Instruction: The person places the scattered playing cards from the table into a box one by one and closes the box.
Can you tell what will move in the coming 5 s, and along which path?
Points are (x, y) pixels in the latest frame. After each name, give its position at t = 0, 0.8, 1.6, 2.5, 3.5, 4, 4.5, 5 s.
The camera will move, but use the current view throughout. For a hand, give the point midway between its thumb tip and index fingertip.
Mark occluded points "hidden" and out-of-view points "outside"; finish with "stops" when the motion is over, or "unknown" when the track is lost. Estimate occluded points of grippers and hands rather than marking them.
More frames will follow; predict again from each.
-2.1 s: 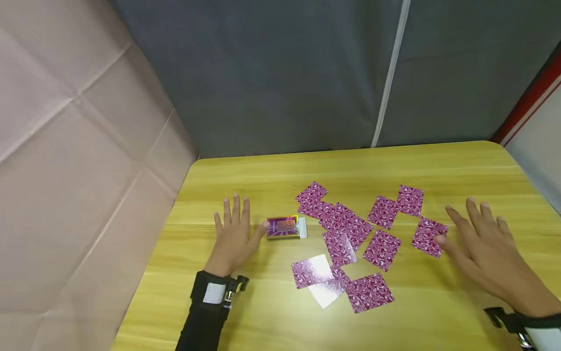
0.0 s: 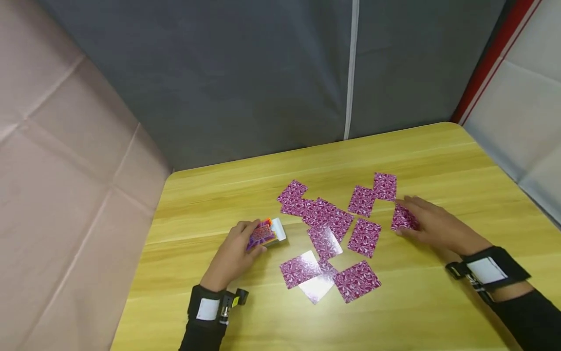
colorful playing card box: (264, 233) (279, 235) (302, 238) (314, 247) (323, 249) stops
purple patterned playing card: (405, 216) (420, 237) (371, 226) (351, 245) (338, 247) (335, 247) hidden hidden
left hand: (265, 236) (279, 236) (303, 241) (319, 248) (325, 251) stops
right hand: (401, 218) (422, 233) (394, 224) (364, 241) (365, 247) (354, 263) (355, 250) (374, 239)

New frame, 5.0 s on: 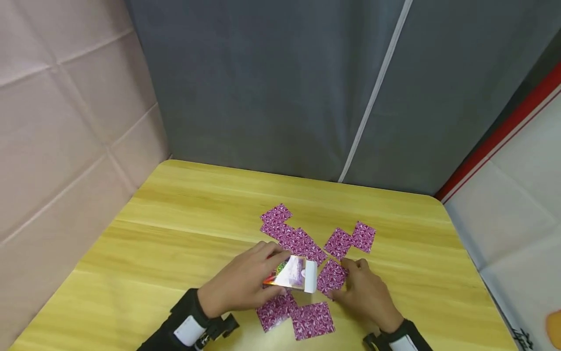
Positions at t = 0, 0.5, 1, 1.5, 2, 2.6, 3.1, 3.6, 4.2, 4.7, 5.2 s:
purple patterned playing card: (332, 279) (335, 286) (336, 287) (347, 249) (326, 261) (313, 268) (307, 275) (303, 273) hidden hidden hidden
right hand: (340, 278) (344, 288) (348, 281) (357, 260) (335, 278) (337, 284) (334, 284) (317, 295) (311, 296) (325, 295) (331, 318)

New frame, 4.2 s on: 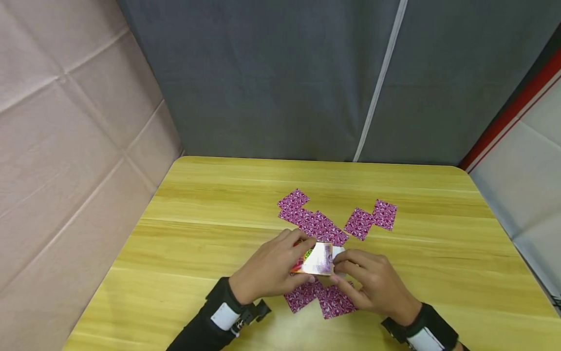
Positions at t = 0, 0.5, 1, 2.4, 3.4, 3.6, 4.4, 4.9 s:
purple patterned playing card: (339, 300) (339, 300) (342, 301) (348, 264) (349, 260) (349, 260) (338, 262) (336, 261)
right hand: (337, 280) (351, 278) (358, 300) (373, 259) (375, 254) (375, 253) (362, 254) (363, 250)

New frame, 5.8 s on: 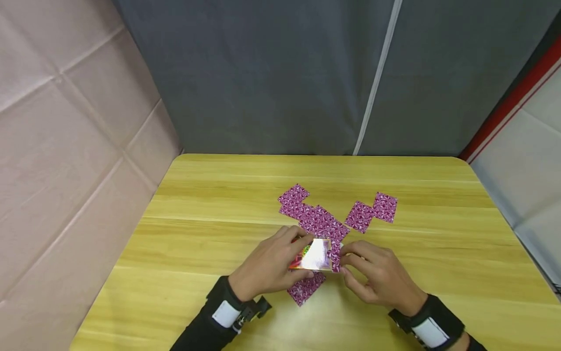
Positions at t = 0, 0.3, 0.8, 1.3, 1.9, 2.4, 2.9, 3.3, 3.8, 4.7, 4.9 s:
purple patterned playing card: (385, 207) (385, 207) (385, 207) (384, 206) (384, 208) (386, 212) (391, 222) (393, 222) (380, 215) (345, 247) (346, 251)
right hand: (345, 272) (341, 274) (348, 246) (385, 204) (389, 202) (389, 210) (398, 218) (405, 217) (400, 215) (366, 251) (365, 254)

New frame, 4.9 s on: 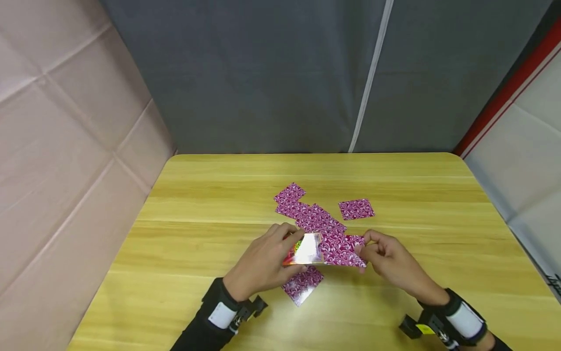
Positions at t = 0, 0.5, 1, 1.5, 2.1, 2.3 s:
purple patterned playing card: (344, 250) (333, 254) (328, 258) (323, 256) (321, 258) hidden
left hand: (308, 252) (314, 258) stops
right hand: (362, 253) (364, 262) (361, 265) (341, 275) (337, 281) (334, 281)

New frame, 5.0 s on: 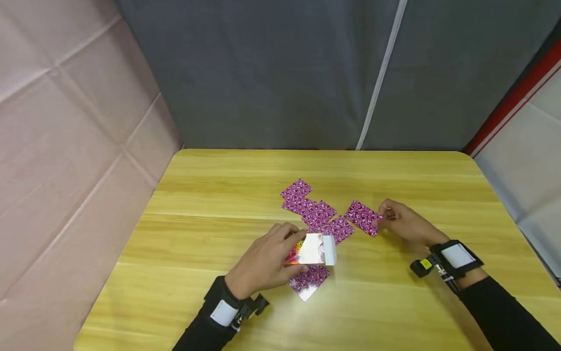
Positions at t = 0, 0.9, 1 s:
purple patterned playing card: (364, 218) (347, 249) (345, 250)
right hand: (382, 221) (366, 242) (363, 244)

